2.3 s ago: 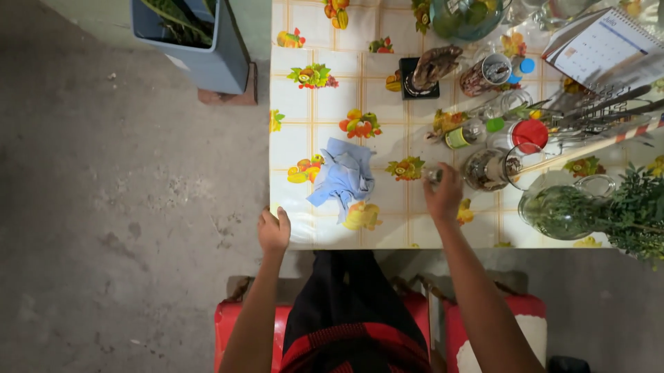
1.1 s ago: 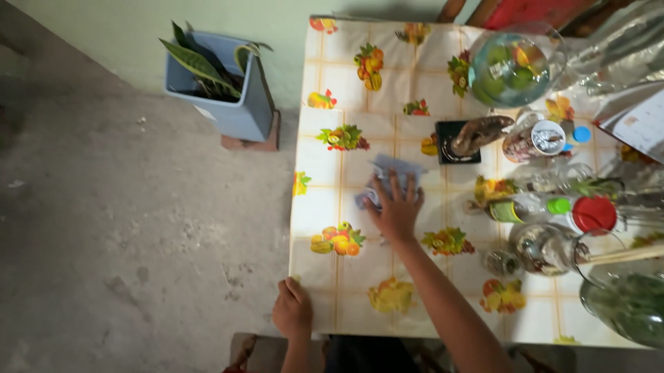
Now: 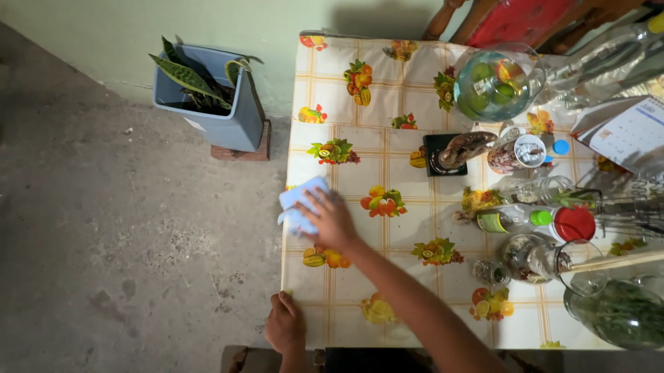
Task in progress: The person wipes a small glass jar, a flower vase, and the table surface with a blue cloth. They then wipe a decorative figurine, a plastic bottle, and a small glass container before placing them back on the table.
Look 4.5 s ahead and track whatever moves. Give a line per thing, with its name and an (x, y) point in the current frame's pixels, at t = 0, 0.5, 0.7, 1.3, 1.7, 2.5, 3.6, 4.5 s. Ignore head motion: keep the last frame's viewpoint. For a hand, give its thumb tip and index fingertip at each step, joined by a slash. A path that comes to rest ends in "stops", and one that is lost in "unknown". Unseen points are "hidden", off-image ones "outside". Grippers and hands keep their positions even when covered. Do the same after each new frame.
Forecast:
blue cloth: (305, 204) (372, 159) (313, 181) (399, 167) (310, 193) (342, 178) (392, 90) (360, 66)
left hand: (284, 293)/(285, 300) (285, 293)/(285, 299) (284, 295)/(286, 299) (285, 296)/(285, 302) (285, 296)/(285, 302) (289, 300)/(288, 305) (287, 180)/(287, 184) (287, 177)/(288, 186)
right hand: (297, 229)/(296, 203) (346, 168)/(363, 147) (298, 198)/(303, 171) (377, 166)/(394, 155) (295, 206)/(297, 186) (331, 191)/(335, 171) (373, 81)/(386, 62) (337, 56)/(351, 31)

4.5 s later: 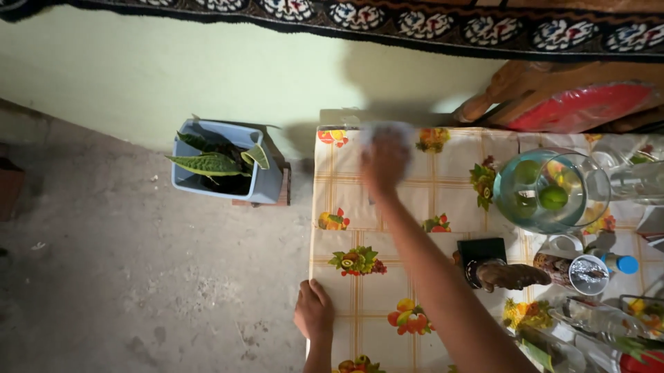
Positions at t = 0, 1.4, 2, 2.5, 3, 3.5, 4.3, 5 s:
blue cloth: (386, 147) (436, 143) (403, 225) (365, 250) (358, 258) (440, 271) (460, 310) (467, 367)
left hand: (313, 280)/(314, 285) (309, 276)/(308, 281) (312, 273)/(304, 277) (304, 296)/(310, 290) outside outside outside outside
right hand: (364, 151)/(379, 128) (414, 155)/(430, 136) (391, 243)/(398, 220) (353, 271)/(351, 249) (355, 274)/(359, 252) (418, 279)/(429, 262) (445, 316)/(455, 300) outside/(454, 355)

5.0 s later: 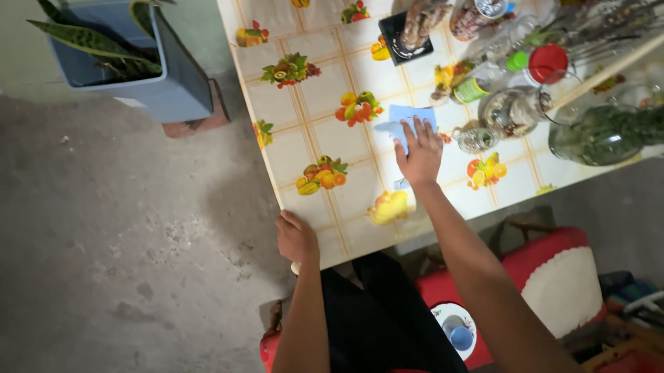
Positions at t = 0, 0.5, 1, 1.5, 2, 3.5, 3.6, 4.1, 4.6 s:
blue cloth: (412, 128) (305, 218) (439, 185) (372, 208) (485, 173) (426, 188) (416, 165) (357, 158) (320, 98)
left hand: (285, 212)/(288, 220) (287, 257)/(297, 258) (242, 309)/(255, 306) (284, 242)/(288, 237) (281, 229)/(284, 237) (282, 236)/(289, 244) (282, 235)/(290, 244) (286, 234)/(295, 243) (287, 233)/(299, 242)
right hand: (392, 145)/(399, 124) (304, 242)/(296, 220) (418, 192)/(434, 176) (366, 230)/(365, 206) (463, 178)/(481, 162) (412, 204)/(428, 180) (400, 181)/(410, 155) (348, 173)/(347, 150) (310, 125)/(304, 97)

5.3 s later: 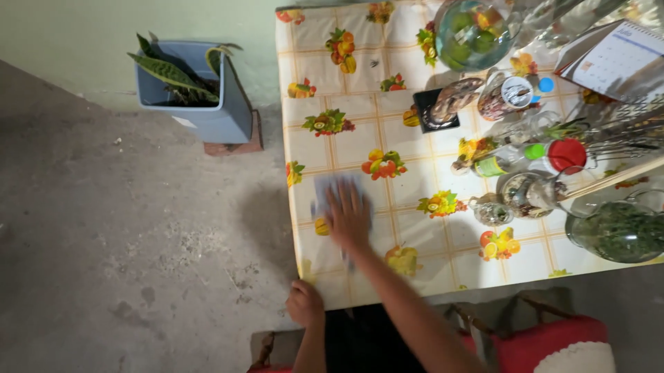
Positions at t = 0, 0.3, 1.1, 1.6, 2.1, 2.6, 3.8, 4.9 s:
blue cloth: (339, 198) (334, 162) (350, 176) (346, 182) (372, 88) (354, 156) (350, 271) (332, 267)
left hand: (295, 280)/(304, 290) (297, 284)/(306, 293) (282, 203)/(284, 212) (282, 198)/(282, 203) (284, 205)/(284, 209) stops
right hand: (325, 214)/(329, 187) (315, 180)/(319, 156) (322, 189)/(333, 168) (323, 180)/(336, 160) (355, 80)/(368, 62) (351, 154)/(355, 128) (340, 276)/(348, 255) (323, 279)/(330, 253)

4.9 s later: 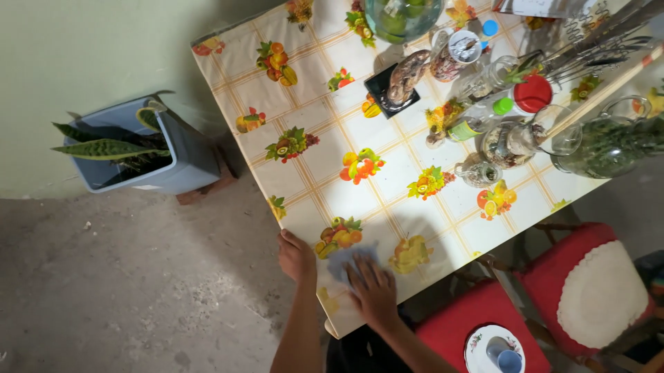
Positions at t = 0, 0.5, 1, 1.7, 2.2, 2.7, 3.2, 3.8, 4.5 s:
blue cloth: (353, 265) (386, 320) (412, 332) (438, 334) (481, 291) (420, 238) (412, 219) stops
round glass vase with limes: (403, 13) (403, 13) (403, 13) (403, 13) (403, 13) (403, 13) (403, 13) (414, 11) (416, 5)
left hand: (285, 230)/(288, 234) (288, 254)/(278, 246) outside (431, 345)/(405, 310) (461, 289)/(446, 275) (395, 242)/(386, 235) (394, 102)/(381, 90) (428, 39)/outside (432, 32)/outside
right hand: (350, 290)/(347, 263) (395, 302)/(377, 300) (425, 332)/(413, 324) (440, 325)/(421, 313) (486, 280)/(466, 267) (434, 245)/(422, 220) (480, 52)/(484, 40) (442, 18)/outside (441, 10)/(458, 3)

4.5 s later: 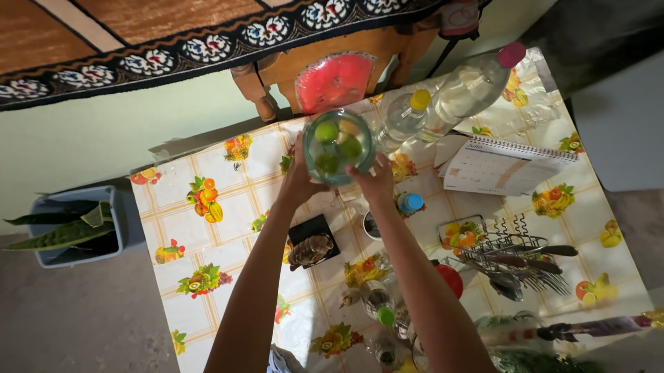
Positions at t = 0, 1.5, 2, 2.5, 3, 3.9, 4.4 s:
blue cloth: (283, 362) (283, 362) (283, 362) (283, 362) (283, 362) outside outside
brown decorative figurine: (310, 250) (319, 239) (326, 209) (301, 285) outside (266, 352) outside
black square base: (312, 240) (318, 234) (324, 207) stops
left hand: (333, 190)/(300, 131) (321, 259)/(294, 225) (321, 236)/(303, 198) (272, 281)/(290, 257) outside/(232, 364) (228, 366)/(262, 324) outside
right hand: (348, 167)/(377, 151) (334, 235)/(317, 221) (340, 209)/(331, 191) (302, 279)/(292, 256) (286, 340)/(280, 326) outside outside

